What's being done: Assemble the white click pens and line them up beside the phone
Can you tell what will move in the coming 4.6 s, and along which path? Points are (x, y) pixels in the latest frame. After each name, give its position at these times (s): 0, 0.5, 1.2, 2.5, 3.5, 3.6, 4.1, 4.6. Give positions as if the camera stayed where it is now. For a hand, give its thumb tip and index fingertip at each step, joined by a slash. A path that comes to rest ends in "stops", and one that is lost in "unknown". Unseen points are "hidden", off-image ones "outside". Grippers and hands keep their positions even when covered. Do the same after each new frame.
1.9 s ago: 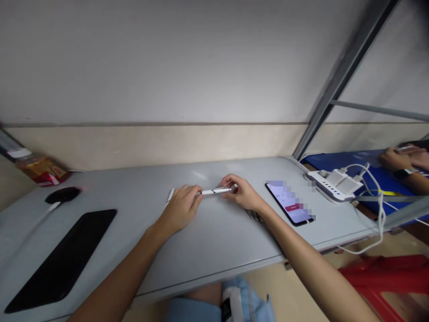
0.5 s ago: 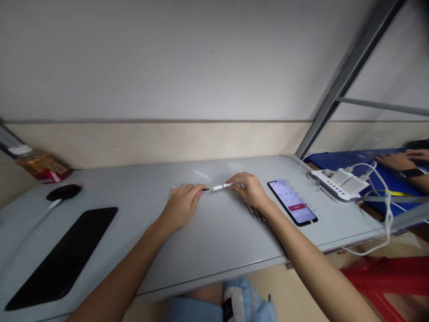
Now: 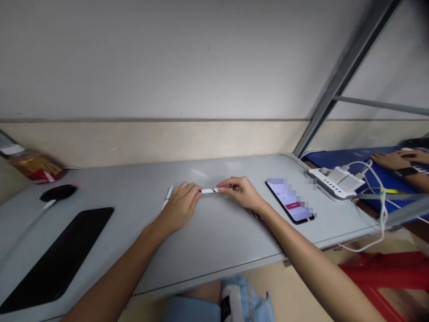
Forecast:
white click pen: (214, 191) (216, 190) (215, 191) (214, 186) (244, 180) (244, 180) (244, 181) (236, 188)
left hand: (202, 194)/(202, 198) (202, 194)/(203, 197) (203, 195)/(204, 199) (199, 193)/(202, 193) (181, 194)/(184, 192) (181, 194)/(184, 191) (181, 195)/(181, 191) (180, 195)/(179, 192)
right hand: (220, 189)/(217, 191) (223, 187)/(222, 195) (222, 192)/(221, 194) (222, 184)/(223, 190) (244, 164)/(242, 157) (244, 164)/(242, 158) (243, 164)/(241, 161) (229, 181)/(228, 178)

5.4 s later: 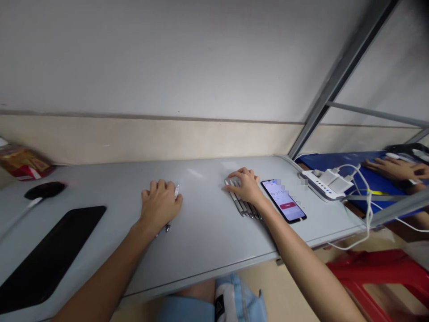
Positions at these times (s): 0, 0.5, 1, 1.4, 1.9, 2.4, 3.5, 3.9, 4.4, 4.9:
white click pen: (172, 208) (173, 208) (179, 189) (205, 192) (210, 187) (208, 185) (211, 191) (212, 188) (213, 183) (211, 190)
left hand: (178, 194)/(173, 195) (180, 195)/(174, 200) (184, 186)/(181, 192) (201, 194)/(206, 193) (197, 193)/(198, 193) (191, 192)/(191, 199) (198, 194)/(198, 195) (198, 193)/(203, 191) (193, 191)/(199, 188) (197, 195)/(198, 197)
right hand: (227, 186)/(229, 180) (229, 187)/(229, 183) (238, 173)/(234, 172) (215, 188)/(213, 190) (219, 179)/(220, 196) (216, 188)/(214, 182) (217, 189)/(214, 191) (222, 189)/(215, 188) (228, 182)/(221, 181) (215, 190)/(210, 191)

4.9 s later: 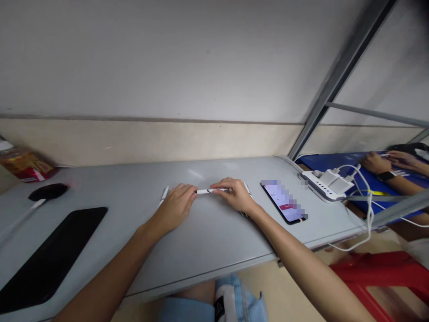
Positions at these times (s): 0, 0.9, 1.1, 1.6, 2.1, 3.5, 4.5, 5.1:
white click pen: (210, 191) (211, 189) (211, 191) (211, 190) (210, 191) (238, 183) (228, 191) (229, 196)
left hand: (197, 196)/(198, 198) (196, 195)/(198, 197) (197, 195)/(199, 198) (197, 196)/(200, 198) (195, 196)/(196, 201) (173, 190)/(171, 187) (173, 193)/(169, 188) (173, 194)/(170, 188)
right hand: (214, 191)/(210, 192) (218, 190)/(218, 191) (218, 189)/(218, 193) (217, 192)/(219, 195) (216, 192)/(214, 193) (238, 166)/(235, 161) (223, 181)/(219, 177) (220, 195)/(221, 183)

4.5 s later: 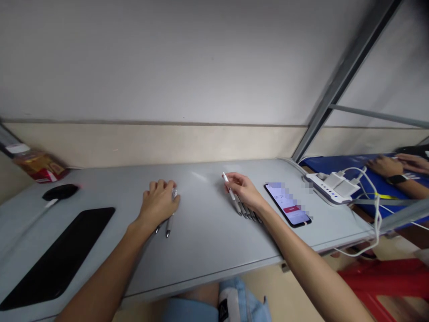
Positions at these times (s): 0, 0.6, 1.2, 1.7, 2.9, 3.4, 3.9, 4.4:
white click pen: (171, 213) (171, 213) (171, 214) (178, 204) (214, 190) (214, 189) (214, 189) (212, 192)
left hand: (177, 195)/(174, 189) (177, 195)/(175, 190) (176, 196)/(171, 196) (185, 197)/(179, 202) (201, 195)/(201, 199) (199, 194)/(200, 199) (200, 194)/(201, 197) (201, 196)/(202, 196)
right hand: (226, 183)/(223, 178) (223, 197)/(225, 185) (226, 195)/(227, 187) (235, 178)/(235, 176) (222, 184)/(225, 200) (220, 189)/(219, 190) (221, 191)/(220, 186) (220, 191)/(216, 190)

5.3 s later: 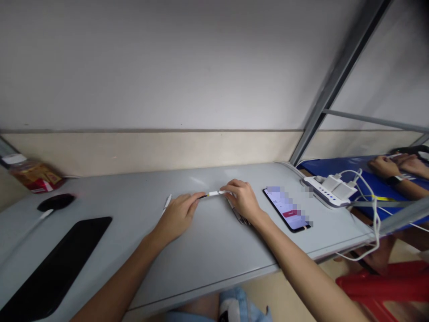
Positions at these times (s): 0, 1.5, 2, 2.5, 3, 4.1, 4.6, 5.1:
white click pen: (215, 193) (213, 199) (213, 199) (212, 199) (211, 199) (243, 190) (241, 192) (222, 198)
left hand: (198, 201)/(206, 196) (200, 203)/(203, 205) (200, 203)/(203, 206) (200, 203)/(202, 206) (198, 202)/(198, 208) (178, 197)/(175, 193) (170, 201)/(168, 197) (171, 202)/(169, 199)
right hand: (228, 193)/(220, 192) (220, 198)/(221, 205) (219, 201)/(220, 202) (218, 202)/(218, 198) (218, 201)/(215, 199) (241, 173)/(239, 166) (240, 174)/(238, 172) (220, 199)/(214, 190)

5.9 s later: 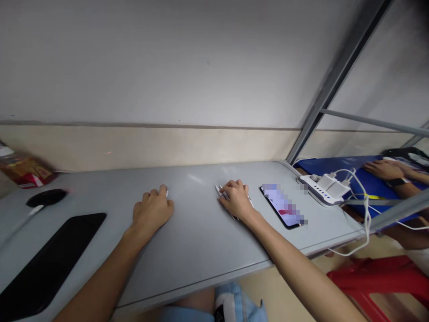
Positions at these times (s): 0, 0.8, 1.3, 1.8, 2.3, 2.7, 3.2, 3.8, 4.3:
white click pen: (160, 214) (191, 199) (208, 192) (208, 194) (207, 194) (207, 195) (208, 194) (209, 190) (209, 193)
left hand: (167, 201)/(166, 196) (193, 200)/(197, 197) (197, 199)/(198, 197) (192, 198)/(195, 203) (191, 197)/(194, 203) (197, 198)/(196, 203) (197, 200)/(198, 200) (193, 198)/(200, 192) (196, 199)/(199, 198)
right hand: (220, 198)/(220, 194) (222, 186)/(220, 180) (216, 189)/(217, 198) (216, 189)/(218, 206) (215, 193)/(212, 194) (216, 196)/(214, 194) (216, 195)/(211, 192) (224, 189)/(218, 188) (220, 192)/(212, 190)

